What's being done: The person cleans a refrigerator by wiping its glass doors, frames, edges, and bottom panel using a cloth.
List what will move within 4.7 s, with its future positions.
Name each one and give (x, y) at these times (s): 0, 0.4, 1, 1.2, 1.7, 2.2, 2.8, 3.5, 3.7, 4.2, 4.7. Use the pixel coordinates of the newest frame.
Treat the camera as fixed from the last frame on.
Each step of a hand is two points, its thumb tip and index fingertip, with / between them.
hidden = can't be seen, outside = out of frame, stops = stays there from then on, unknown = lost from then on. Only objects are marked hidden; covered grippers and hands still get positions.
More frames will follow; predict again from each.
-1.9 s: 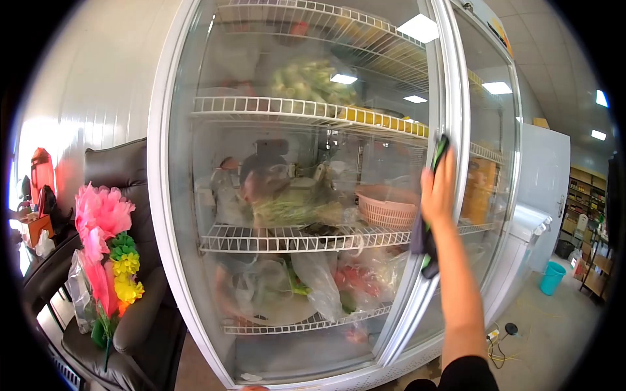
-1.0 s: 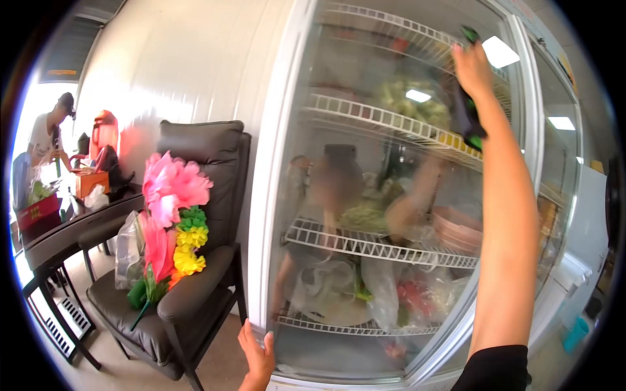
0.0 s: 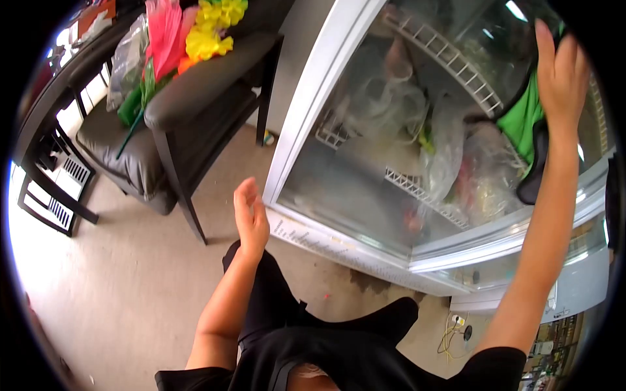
green and gray cleaning cloth: (528, 122) (306, 203) (425, 223) (365, 184) (434, 228) (306, 207) (466, 203) (311, 216) (300, 216) (381, 261) (407, 277)
left hand: (257, 198)/(252, 180) (240, 227)/(233, 212) (276, 238)/(271, 227) (274, 243)/(265, 232) (267, 256)/(260, 244) (288, 255)/(281, 242) (317, 240)/(320, 229) (271, 267)/(271, 259) (266, 272)/(264, 264) (300, 262)/(303, 254) (362, 269)/(368, 265)

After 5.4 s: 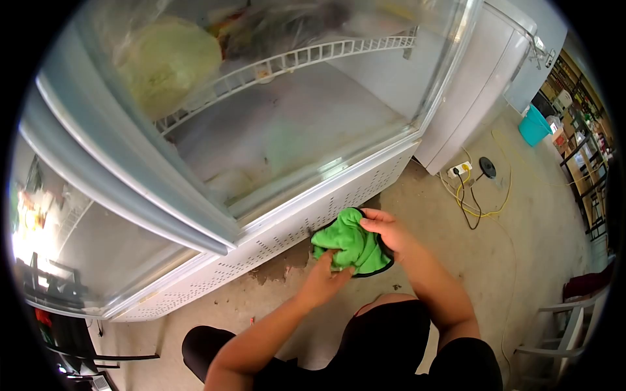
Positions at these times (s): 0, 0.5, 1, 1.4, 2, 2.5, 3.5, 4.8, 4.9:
green and gray cleaning cloth: (350, 242) (346, 250) (345, 261) (345, 268) (340, 268) (339, 272) (340, 272) stops
left hand: (348, 268)/(337, 246) (338, 269)/(334, 250) (216, 252)/(228, 244) (220, 251)/(229, 243) (223, 251)/(229, 253) (204, 257)/(214, 252) (213, 253)/(218, 251) (233, 266)/(238, 242) (235, 265)/(238, 244)
right hand: (365, 219)/(355, 212) (346, 247)/(340, 225) (343, 260)/(334, 239) (344, 269)/(335, 248) (334, 266)/(327, 255) stops

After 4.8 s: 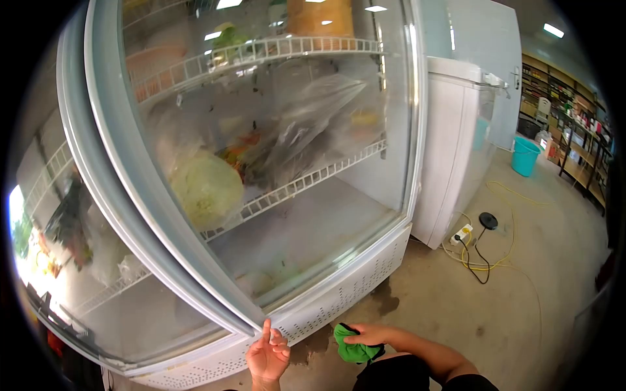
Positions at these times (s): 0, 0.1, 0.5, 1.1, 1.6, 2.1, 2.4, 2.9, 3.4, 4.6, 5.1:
green and gray cleaning cloth: (356, 346) (356, 346) (356, 346) (363, 335) (409, 243) (403, 239) (372, 274) (381, 305) (392, 252) (236, 363) outside
left hand: (260, 340)/(264, 322) (261, 339)/(263, 323) (263, 340)/(267, 341) (344, 363)/(343, 352) (380, 371)/(382, 358) (375, 366)/(378, 353) (377, 369)/(380, 356) (380, 377)/(384, 364) (376, 372)/(380, 359) outside outside
right hand: (345, 341)/(342, 336) (345, 341)/(342, 335) (346, 343)/(342, 336) (354, 327)/(356, 319) (411, 236)/(414, 222) (401, 251)/(404, 232) (360, 288)/(360, 273) (373, 284)/(374, 287) (394, 236)/(398, 233) (230, 360)/(238, 343) (151, 390)/(146, 379)

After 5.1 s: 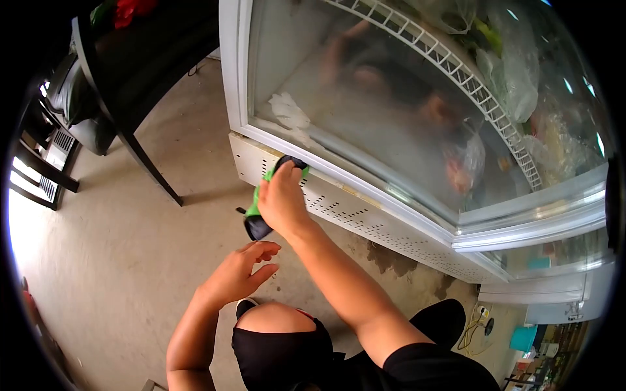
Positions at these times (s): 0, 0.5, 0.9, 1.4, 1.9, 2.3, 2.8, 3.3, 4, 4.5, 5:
green and gray cleaning cloth: (266, 195) (366, 245) (347, 230) (260, 185) (249, 214) (267, 165) (245, 151) (252, 152) (267, 159) (273, 165) (412, 234)
left hand: (277, 269)/(278, 250) (317, 267)/(319, 249) (309, 260)/(312, 241) (225, 230)/(221, 219) (233, 203)/(240, 192) (280, 162)/(260, 153) (253, 146)/(235, 145) (254, 144)/(237, 142) (268, 152)/(253, 148) (270, 151)/(264, 157) (410, 222)/(403, 222)
right hand: (271, 187)/(286, 169) (376, 236)/(390, 209) (350, 225)/(376, 203) (258, 180)/(286, 159) (263, 248)/(256, 214) (363, 255)/(361, 235) (393, 281)/(391, 263) (385, 282)/(382, 260) (396, 285)/(393, 263) (463, 288)/(465, 266) (487, 300)/(494, 283)

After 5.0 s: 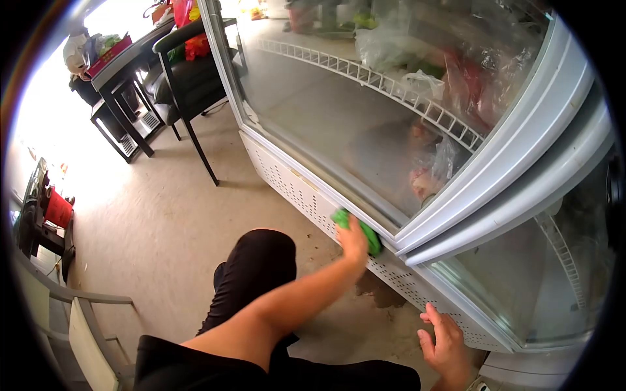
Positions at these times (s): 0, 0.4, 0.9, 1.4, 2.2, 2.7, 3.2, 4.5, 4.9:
green and gray cleaning cloth: (358, 232) (332, 226) (255, 151) (268, 172) (240, 147) (260, 178) (268, 185) (266, 172) (286, 190)
left hand: (351, 216)/(352, 219) (329, 217)/(329, 215) (253, 141)/(245, 147) (271, 161)/(261, 160) (248, 141)/(242, 143) (260, 165)/(260, 173) (265, 174)/(270, 179) (261, 168)/(273, 165) (286, 185)/(292, 184)
right hand: (420, 332)/(429, 305) (394, 314)/(399, 285) (377, 302)/(384, 283) (339, 268)/(347, 252) (309, 264)/(314, 247) (298, 261)/(303, 244) (309, 279)/(316, 263) (273, 173)/(288, 170) (291, 184)/(297, 183)

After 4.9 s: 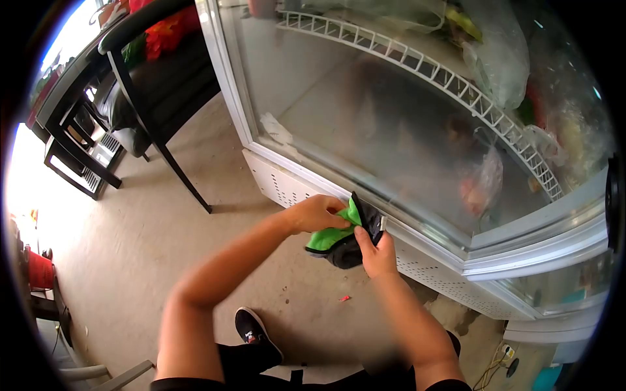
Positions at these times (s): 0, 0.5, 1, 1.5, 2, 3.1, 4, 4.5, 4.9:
green and gray cleaning cloth: (344, 233) (350, 230) (275, 193) (266, 187) (260, 201) (278, 216) (270, 200) (338, 252) (330, 206)
left hand: (341, 226)/(343, 220) (297, 236)/(300, 234) (264, 221)/(268, 219) (260, 220)/(263, 217) (234, 218)/(236, 214) (217, 210)/(219, 206) (243, 151)/(245, 144) (253, 165)/(251, 154) (249, 160)/(242, 154)
right hand: (357, 229)/(357, 222) (363, 243)/(352, 233) (291, 204)/(276, 192) (282, 201)/(269, 189) (269, 208)/(262, 198) (288, 222)/(282, 213) (279, 219)/(276, 213) (349, 257)/(358, 240) (337, 218)/(339, 203)

